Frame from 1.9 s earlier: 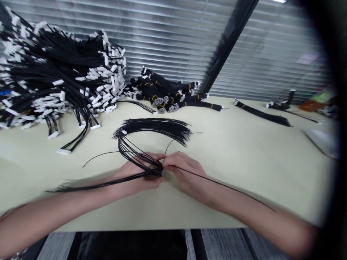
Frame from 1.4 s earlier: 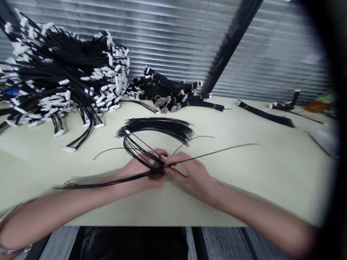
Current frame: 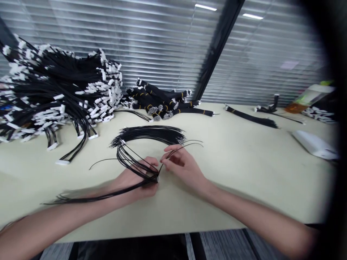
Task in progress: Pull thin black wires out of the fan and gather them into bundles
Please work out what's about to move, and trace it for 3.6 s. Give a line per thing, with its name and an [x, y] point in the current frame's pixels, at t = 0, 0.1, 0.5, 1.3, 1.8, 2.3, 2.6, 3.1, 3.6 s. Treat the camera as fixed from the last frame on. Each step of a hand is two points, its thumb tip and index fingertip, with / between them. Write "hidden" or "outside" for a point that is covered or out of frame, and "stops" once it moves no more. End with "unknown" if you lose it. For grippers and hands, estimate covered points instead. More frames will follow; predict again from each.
black wire harness with white connectors: [142, 176] [140, 177] [130, 185] [125, 181] [125, 176] [132, 172] [133, 172] [136, 174] [136, 175]
thin black wire: [178, 149] [186, 140] [186, 130] hidden hidden hidden hidden hidden hidden
right hand: [165, 160]/[167, 152] [171, 152]/[173, 146] [193, 129]/[190, 115] [184, 137]/[183, 135] [190, 138]/[184, 134] [193, 139]/[189, 139] [187, 144]/[182, 140] [162, 175]/[162, 173] [162, 174]/[164, 175]

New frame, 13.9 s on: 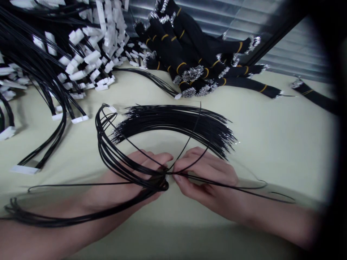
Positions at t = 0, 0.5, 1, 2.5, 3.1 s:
thin black wire: [233, 187] [242, 205] hidden [242, 183] [254, 189]

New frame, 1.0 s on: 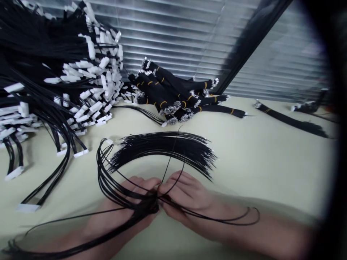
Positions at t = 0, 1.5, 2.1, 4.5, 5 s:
thin black wire: hidden [215, 200] [219, 203] [223, 187] [223, 202]
left hand: [153, 196]/[159, 186] [153, 200]/[160, 180] [157, 200]/[164, 179] unknown

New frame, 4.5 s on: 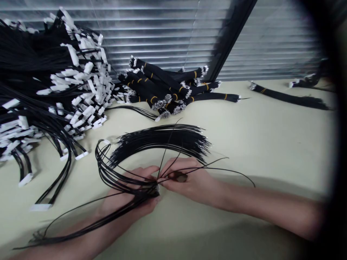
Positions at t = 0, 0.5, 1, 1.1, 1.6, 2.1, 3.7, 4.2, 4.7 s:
black wire harness with white connectors: hidden [135, 192] [136, 192] [135, 193] [136, 191] [148, 204] stops
thin black wire: [211, 168] [210, 181] [211, 180] [209, 178] [212, 175] [224, 185] [227, 187] [226, 180] [225, 179]
right hand: [164, 181]/[161, 182] [161, 186]/[159, 191] [158, 185]/[156, 186] [159, 184]/[156, 185] [160, 184]/[156, 185] [172, 198]/[169, 199] [179, 195]/[177, 198] stops

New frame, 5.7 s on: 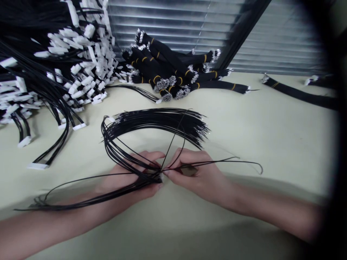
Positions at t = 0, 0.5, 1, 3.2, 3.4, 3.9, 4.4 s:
thin black wire: [217, 162] [215, 166] [219, 177] [229, 194] [229, 202] [229, 203] [226, 209]

